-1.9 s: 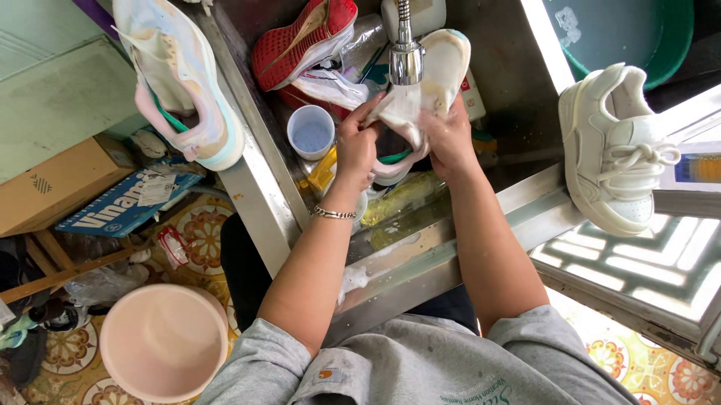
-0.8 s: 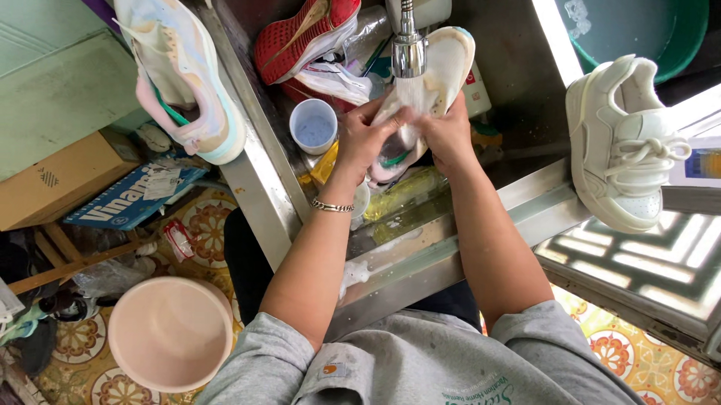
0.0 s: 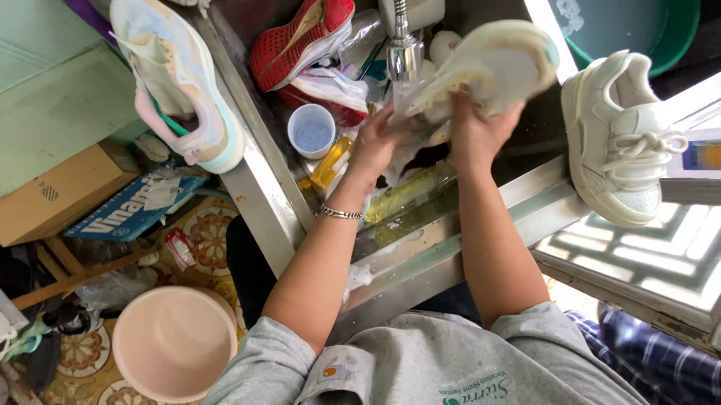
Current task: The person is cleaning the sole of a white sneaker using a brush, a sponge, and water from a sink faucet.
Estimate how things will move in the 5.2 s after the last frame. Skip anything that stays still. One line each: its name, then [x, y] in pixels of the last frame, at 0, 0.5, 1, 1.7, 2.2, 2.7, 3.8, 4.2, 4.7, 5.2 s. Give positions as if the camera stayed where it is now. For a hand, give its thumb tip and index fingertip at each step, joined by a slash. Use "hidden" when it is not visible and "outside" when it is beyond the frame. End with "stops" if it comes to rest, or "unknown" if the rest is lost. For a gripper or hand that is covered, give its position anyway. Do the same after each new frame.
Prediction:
pastel white sneaker with pink tongue: [473, 81] [429, 145] outside outside stops
pastel white sneaker with pink tongue: [177, 84] [177, 84] [177, 84] [177, 84] [177, 84] [177, 84] [242, 134] [357, 242] [348, 253] [350, 253]
left hand: [406, 138]/[408, 104] [389, 116]/[390, 90] [400, 130]/[401, 112] [406, 125]/[403, 108] [398, 108]/[398, 100] [369, 91]/[366, 83] [279, 197]/[256, 189] [357, 309]/[338, 298] [318, 293]/[297, 265] [320, 286]/[307, 292]
right hand: [456, 95]/[500, 78] [475, 205]/[474, 151] outside outside outside [423, 43]/[422, 37] [408, 137]/[409, 134] [390, 177]/[368, 177] [384, 237]/[367, 205] [384, 226]/[365, 192]

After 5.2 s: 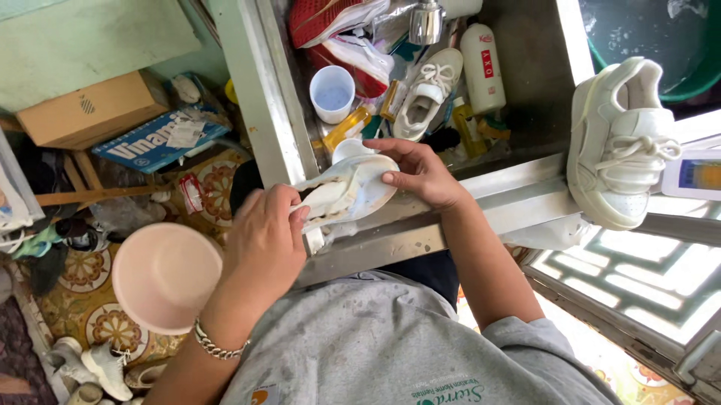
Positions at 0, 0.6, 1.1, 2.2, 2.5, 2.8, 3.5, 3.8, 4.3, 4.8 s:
pastel white sneaker with pink tongue: [344, 194] [322, 193] [322, 164] [403, 114] [406, 117] [401, 119] [406, 105] [409, 107] [412, 100] [423, 84]
left hand: [309, 207]/[297, 212] [334, 221]/[327, 188] [333, 188]/[327, 156] [409, 119]/[395, 105] [408, 126]/[402, 113] [404, 132]/[399, 117] [405, 129]/[404, 109] [412, 128]/[411, 109] [408, 106]/[400, 88] [413, 86]/[408, 76]
right hand: [380, 177]/[369, 143] outside outside [426, 76]/[420, 92] [427, 85]/[441, 89] [412, 85]/[437, 83] [409, 90]/[437, 78] [424, 93]/[442, 81] [416, 81]/[446, 55] [402, 91]/[426, 73]

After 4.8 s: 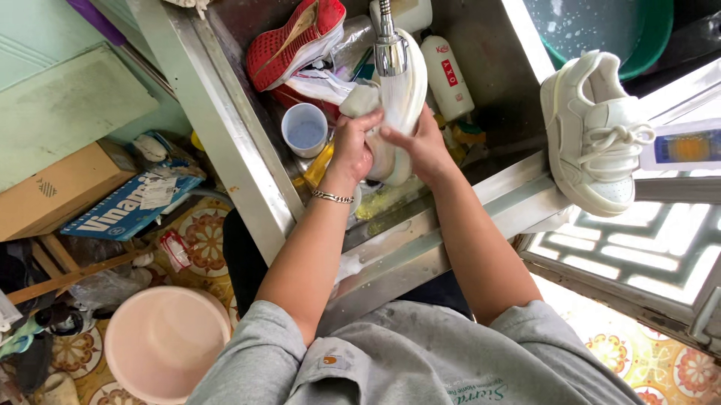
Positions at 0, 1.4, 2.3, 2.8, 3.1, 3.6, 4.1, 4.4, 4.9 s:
pastel white sneaker with pink tongue: [394, 107] [387, 113] [420, 97] [406, 100] [422, 100] [420, 97] [403, 103] [413, 89] [401, 99]
left hand: [385, 111]/[378, 101] [377, 91]/[373, 88] [414, 122]/[395, 119] [406, 101]/[399, 126] [404, 137]/[399, 108] [399, 123]/[404, 107] [405, 101]/[399, 114] [404, 102]/[403, 111] [394, 97]/[384, 116]
right hand: [377, 120]/[396, 97] [377, 112]/[390, 119] [421, 81]/[415, 95] [409, 85]/[400, 100] [428, 79]/[414, 95] [427, 79]/[412, 93] [409, 80]/[391, 100] [409, 83]/[402, 93] [411, 79]/[407, 89]

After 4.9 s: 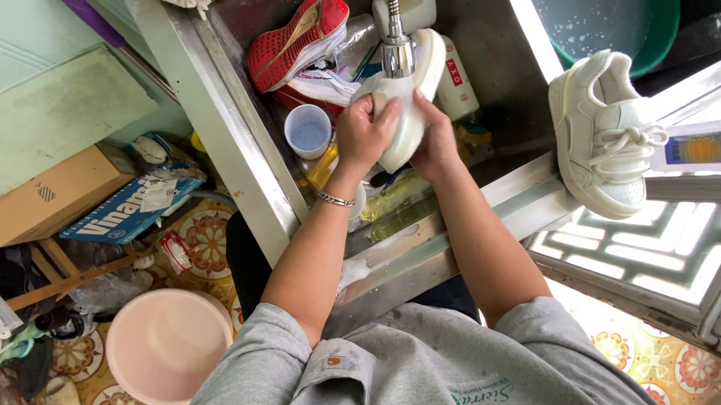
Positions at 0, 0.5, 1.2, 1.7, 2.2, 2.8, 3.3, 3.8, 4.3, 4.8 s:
pastel white sneaker with pink tongue: [408, 101] [401, 105] [398, 110] [392, 125] [400, 115] [411, 119] [433, 112] [408, 114] [415, 121] [392, 116]
left hand: [401, 100]/[390, 119] [384, 97]/[390, 103] [386, 101]/[390, 107] [384, 117]/[385, 125] [387, 115]/[371, 115] [380, 127]/[390, 118] [379, 121]/[376, 130] [386, 108]/[391, 93] [405, 125]/[407, 122] [375, 102]/[379, 125]
right hand: [419, 82]/[412, 91] [420, 84]/[417, 78] [423, 84]/[401, 95] [416, 80]/[407, 100] [424, 80]/[387, 85] [418, 86]/[401, 97] [462, 73]/[441, 76] [427, 78]/[398, 83] [427, 85]/[415, 101] [410, 100]/[396, 105]

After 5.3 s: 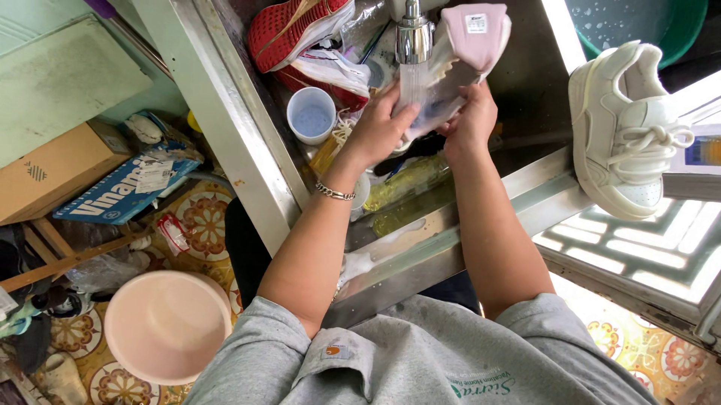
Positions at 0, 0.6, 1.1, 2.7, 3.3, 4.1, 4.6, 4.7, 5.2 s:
pastel white sneaker with pink tongue: [442, 84] [440, 80] [430, 87] [421, 86] [399, 75] [391, 68] [396, 69] [398, 69] [401, 75]
left hand: [416, 99]/[418, 79] [413, 85]/[397, 96] [411, 80]/[422, 94] [393, 88]/[392, 62] [381, 80]/[371, 55] [363, 73]/[364, 48] [366, 75]/[379, 62] [367, 74]/[382, 66] [379, 87]/[382, 56]
right hand: [459, 92]/[460, 73] [458, 86]/[459, 64] [444, 87]/[443, 93] [423, 120]/[411, 104] [420, 116]/[420, 119] [419, 93]/[411, 75] [408, 100]/[408, 84] [407, 100]/[411, 84] [406, 116]/[402, 90]

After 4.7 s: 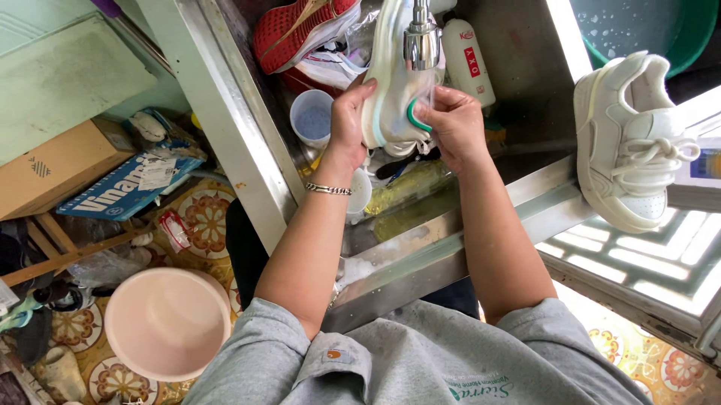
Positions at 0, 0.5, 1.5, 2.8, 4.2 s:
pastel white sneaker with pink tongue: [402, 77] [406, 83] [402, 86] [407, 84] [376, 63]
left hand: [371, 82]/[386, 73] [382, 95]/[387, 63] [388, 69]/[379, 61] [391, 77]/[388, 61] [357, 56]/[350, 48]
right hand: [411, 107]/[415, 92] [409, 124]/[406, 98] [411, 100]/[407, 106] [436, 83]/[430, 109] outside

